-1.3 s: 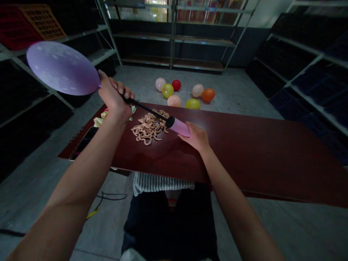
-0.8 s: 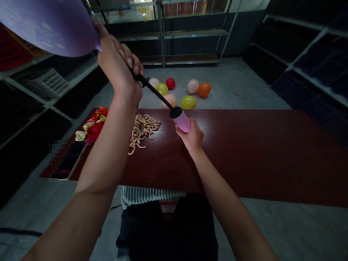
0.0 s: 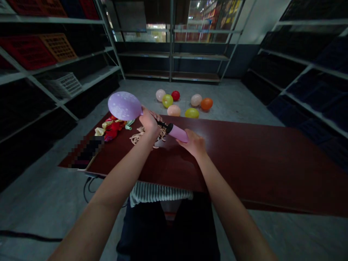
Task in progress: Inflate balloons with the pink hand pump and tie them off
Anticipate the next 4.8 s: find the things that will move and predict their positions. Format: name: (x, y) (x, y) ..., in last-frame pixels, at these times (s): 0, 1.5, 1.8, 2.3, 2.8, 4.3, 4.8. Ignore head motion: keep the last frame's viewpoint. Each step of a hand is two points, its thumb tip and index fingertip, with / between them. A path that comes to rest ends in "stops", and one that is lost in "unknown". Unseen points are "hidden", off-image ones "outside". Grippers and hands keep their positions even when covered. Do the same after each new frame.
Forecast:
purple printed balloon: (125, 106) (143, 96) (122, 105) (70, 91) (140, 60) (64, 71) (112, 52)
pink hand pump: (174, 131) (182, 125) (174, 131) (171, 133) (187, 124) (174, 131) (184, 127)
left hand: (145, 105)/(150, 115) (160, 99)/(165, 108) (141, 104)/(145, 113) (103, 90)/(111, 103) (161, 61)/(167, 80) (104, 74)/(116, 92) (147, 61)/(153, 82)
right hand: (178, 139)/(184, 133) (183, 134)/(190, 129) (177, 139)/(184, 132) (176, 142)/(181, 134) (183, 134)/(190, 130) (176, 141)/(182, 131) (181, 137)/(187, 132)

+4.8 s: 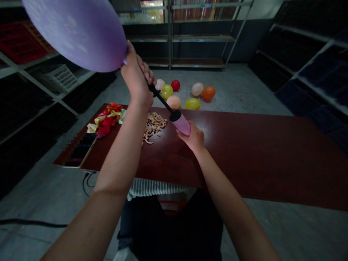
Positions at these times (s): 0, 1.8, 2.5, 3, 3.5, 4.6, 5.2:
purple printed balloon: (77, 30) (99, 30) (117, 78) (34, 46) (126, 11) (45, 77) (84, 77)
pink hand pump: (178, 120) (182, 118) (173, 118) (171, 122) (185, 116) (167, 126) (185, 117)
left hand: (128, 42)/(137, 69) (143, 29)/(149, 60) (144, 84)/(150, 96) (92, 58)/(104, 76) outside/(167, 36) (97, 78)/(103, 92) unknown

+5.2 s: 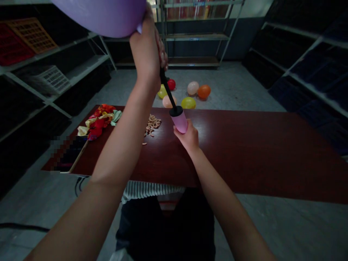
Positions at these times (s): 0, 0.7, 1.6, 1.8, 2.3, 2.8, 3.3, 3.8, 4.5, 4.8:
purple printed balloon: (67, 78) (104, 78) (68, 14) (137, 13) (120, 38) (63, 92) outside (143, 20) (85, 98) (27, 93)
pink hand pump: (178, 117) (166, 120) (175, 117) (183, 115) (176, 116) (161, 126) (168, 121) (184, 115) (162, 126) (158, 128)
right hand: (175, 128)/(181, 123) (171, 131)/(177, 125) (173, 129)/(180, 124) (175, 126)/(183, 123) (174, 127)/(181, 123) (170, 134)/(174, 128) (171, 131)/(177, 124) (177, 125)/(183, 122) (171, 134)/(174, 129) (169, 135)/(172, 130)

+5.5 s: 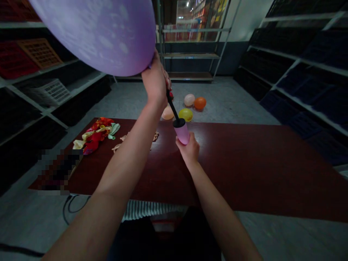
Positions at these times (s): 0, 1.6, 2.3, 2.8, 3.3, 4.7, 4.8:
purple printed balloon: (101, 30) (13, 35) (110, 88) (57, 115) (22, 57) (40, 115) (43, 110)
pink hand pump: (181, 128) (167, 135) (166, 133) (154, 143) (163, 137) (155, 142) (158, 140)
left hand: (153, 49)/(158, 76) (105, 47)/(116, 78) (147, 98)/(147, 113) (101, 114)/(102, 123) (97, 73)/(108, 94) (92, 110)/(96, 120) (92, 104)/(99, 116)
right hand: (177, 137)/(184, 135) (170, 145)/(176, 139) (170, 143)/(176, 139) (166, 148)/(170, 143) (169, 145)/(174, 138) (166, 149)/(169, 142) (168, 147)/(171, 142)

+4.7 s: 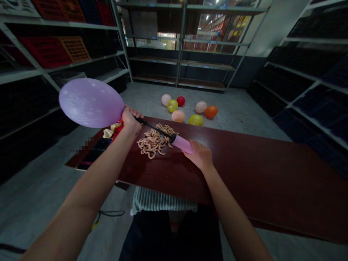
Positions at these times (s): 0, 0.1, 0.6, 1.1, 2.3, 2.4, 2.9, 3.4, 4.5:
purple printed balloon: (91, 103) (95, 99) (156, 82) (136, 106) (145, 76) (153, 85) (128, 109) (88, 116) (134, 101)
pink hand pump: (177, 141) (181, 140) (194, 134) (183, 138) (194, 135) (195, 134) (182, 138) (177, 143) (184, 137)
left hand: (127, 104)/(131, 113) (129, 99)/(134, 110) (180, 95)/(182, 112) (162, 111)/(164, 120) (174, 91)/(178, 103) (180, 97)/(183, 110) (158, 113)/(158, 121) (124, 112)/(127, 120) (162, 110)/(165, 118)
right hand: (185, 149)/(189, 143) (187, 148)/(191, 143) (193, 145)/(198, 140) (188, 147)/(192, 141) (192, 144)/(199, 139) (193, 143)/(200, 140) (187, 147)/(192, 143) (184, 150)/(188, 143) (188, 146)/(194, 141)

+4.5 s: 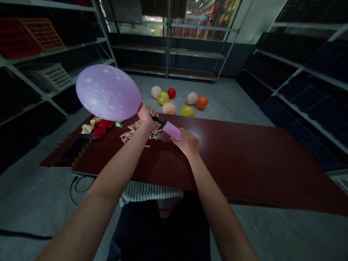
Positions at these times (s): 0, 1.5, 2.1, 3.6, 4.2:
purple printed balloon: (109, 92) (128, 73) (80, 101) (100, 90) (39, 106)
pink hand pump: (168, 128) (176, 125) (164, 133) (168, 129) (161, 135)
left hand: (143, 101)/(146, 110) (160, 93)/(162, 104) (125, 106)/(126, 115) (139, 96)/(145, 108) (90, 99)/(100, 109)
right hand: (173, 137)/(179, 132) (177, 135)/(184, 131) (171, 141)/(176, 135) (172, 138)/(178, 132) (168, 142)/(173, 136)

